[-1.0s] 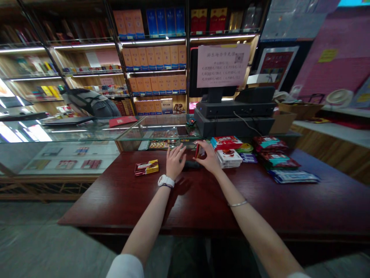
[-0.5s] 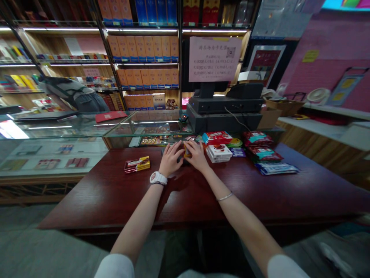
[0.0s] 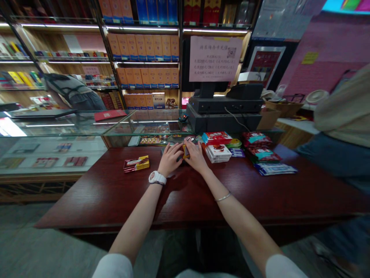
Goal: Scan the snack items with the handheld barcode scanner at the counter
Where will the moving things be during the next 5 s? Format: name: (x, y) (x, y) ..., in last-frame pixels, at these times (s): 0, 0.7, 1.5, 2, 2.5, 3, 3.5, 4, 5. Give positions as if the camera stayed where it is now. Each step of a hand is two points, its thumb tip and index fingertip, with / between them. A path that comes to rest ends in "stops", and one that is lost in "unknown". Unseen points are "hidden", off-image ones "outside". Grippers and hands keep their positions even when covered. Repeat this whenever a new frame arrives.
red and yellow snack packet: (186, 151) (189, 148) (182, 151) (177, 147) (170, 144) (168, 144) (172, 147) (170, 146) (168, 146)
black handheld barcode scanner: (183, 162) (183, 162) (183, 162) (183, 162) (183, 162) (179, 166) (182, 166) (186, 159) (188, 154)
left hand: (180, 158)/(184, 156) (179, 156)/(182, 155) (174, 157)/(182, 148) (170, 153)/(175, 147) (164, 151)/(168, 145) (164, 151)/(167, 145) (167, 153)/(171, 148) (166, 153)/(169, 148) (165, 153)/(167, 148)
right hand: (187, 155)/(183, 140) (194, 153)/(191, 139) (189, 155)/(185, 143) (186, 153)/(186, 142) (177, 165)/(176, 153) (195, 166)/(186, 160) (188, 170)/(179, 158) (189, 165)/(183, 153) (190, 159)/(188, 149)

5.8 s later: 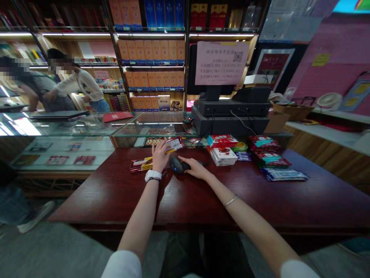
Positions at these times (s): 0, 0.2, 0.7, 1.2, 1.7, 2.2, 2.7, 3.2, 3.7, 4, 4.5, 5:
red and yellow snack packet: (173, 145) (174, 145) (179, 147) (196, 155) (215, 163) (235, 172) (243, 175) (250, 177) (249, 169) stops
left hand: (168, 152)/(171, 148) (168, 152)/(171, 148) (172, 153)/(176, 150) (187, 160)/(191, 158) (203, 170)/(206, 163) (230, 184)/(233, 171) (239, 181)/(241, 173) (242, 182)/(240, 176) (248, 188)/(247, 179) (248, 183)/(246, 173) (247, 182)/(244, 170) (238, 176)/(236, 165)
right hand: (184, 172)/(178, 157) (181, 169)/(175, 156) (193, 158)/(193, 143) (198, 164)/(201, 145) (213, 173)/(215, 154) (235, 180)/(231, 161) (244, 181)/(238, 166) (260, 187)/(255, 179) (260, 185)/(257, 177) (255, 178)/(253, 170) (254, 178)/(255, 169) (243, 173)/(243, 161)

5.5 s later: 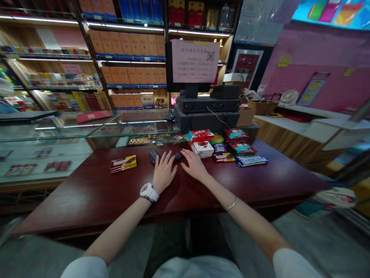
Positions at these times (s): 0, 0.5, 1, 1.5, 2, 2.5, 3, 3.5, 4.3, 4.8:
red and yellow snack packet: (123, 163) (123, 163) (123, 163) (123, 163) (122, 161) (133, 150) (160, 139) (171, 138) (174, 146) (173, 147)
left hand: (176, 166)/(176, 157) (130, 170)/(129, 159) (117, 173)/(112, 164) (118, 175)/(113, 166) (116, 170)/(112, 165) (127, 159)/(120, 155) (156, 146)/(150, 142) (163, 150)/(163, 144) (170, 154)/(169, 149) (170, 155)/(167, 150)
right hand: (183, 163)/(180, 152) (143, 171)/(138, 159) (130, 175)/(129, 161) (132, 177)/(131, 162) (132, 175)/(128, 161) (144, 162)/(140, 153) (171, 148)/(167, 142) (177, 150)/(174, 140) (182, 148)/(177, 143) (177, 149)/(179, 135)

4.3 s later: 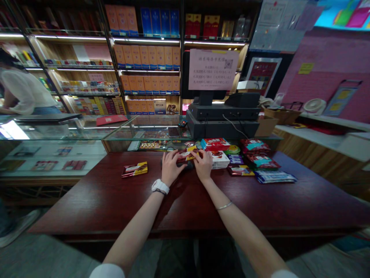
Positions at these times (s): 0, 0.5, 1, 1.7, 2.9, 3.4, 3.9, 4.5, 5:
red and yellow snack packet: (187, 154) (187, 155) (188, 156) (188, 158) (182, 158) (180, 154) (169, 149) (168, 149) (165, 151)
black handheld barcode scanner: (186, 166) (186, 166) (186, 166) (186, 166) (186, 166) (186, 166) (186, 166) (179, 171) (179, 166)
left hand: (183, 163)/(182, 157) (183, 163)/(180, 158) (183, 164)/(182, 159) (186, 168)/(187, 155) (175, 164)/(182, 153) (172, 160)/(178, 151) (165, 156)/(167, 146) (165, 156)/(167, 146) (162, 158)/(165, 148)
right hand: (196, 157)/(191, 151) (191, 157)/(193, 143) (186, 164)/(188, 147) (189, 163)/(185, 149) (191, 163)/(188, 150) (190, 161)/(188, 148) (178, 175)/(175, 160) (184, 180)/(178, 166) (183, 172)/(178, 162)

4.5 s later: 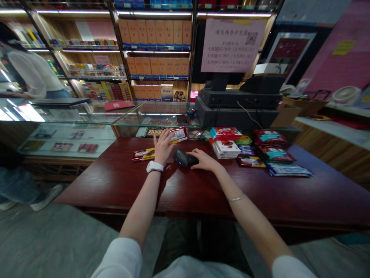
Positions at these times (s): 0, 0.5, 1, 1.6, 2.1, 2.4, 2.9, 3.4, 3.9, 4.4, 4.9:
red and yellow snack packet: (176, 136) (173, 138) (169, 139) (170, 139) (177, 137) (182, 139) (196, 144) (200, 147) (228, 155) (256, 161) (265, 160)
black handheld barcode scanner: (187, 159) (187, 154) (192, 146) (192, 147) (188, 154) (188, 154) (192, 153) stops
left hand: (173, 143)/(175, 133) (171, 145)/(173, 135) (167, 146)/(170, 137) (168, 146)/(171, 137) (173, 144)/(176, 134) (178, 146)/(182, 137) (189, 151)/(192, 140) (192, 154)/(195, 143) (215, 161)/(219, 148) (243, 170)/(247, 163) (245, 169)/(248, 161)
right hand: (192, 168)/(186, 154) (191, 159)/(186, 150) (195, 152)/(192, 142) (194, 153)/(191, 143) (189, 160)/(185, 147) (187, 159)/(187, 145) (198, 153)/(199, 135) (199, 156)/(201, 136) (225, 161)/(220, 144) (254, 170)/(244, 156) (254, 171)/(246, 162)

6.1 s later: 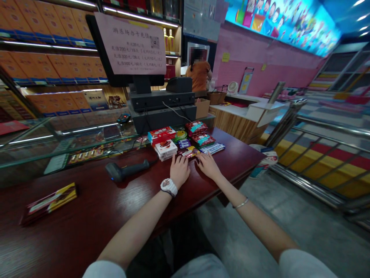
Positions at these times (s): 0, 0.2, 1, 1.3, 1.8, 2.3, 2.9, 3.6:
left hand: (189, 166)/(189, 159) (188, 166)/(189, 158) (188, 165)/(187, 157) (187, 165)/(186, 156) (185, 164)/(184, 156) (165, 166)/(166, 157) (90, 194)/(92, 182) (40, 223)/(33, 212)
right hand: (201, 162)/(195, 157) (198, 162)/(194, 156) (194, 163)/(192, 153) (193, 162)/(191, 153) (193, 162)/(191, 153) (177, 165)/(172, 152) (113, 189)/(100, 175) (73, 208)/(69, 192)

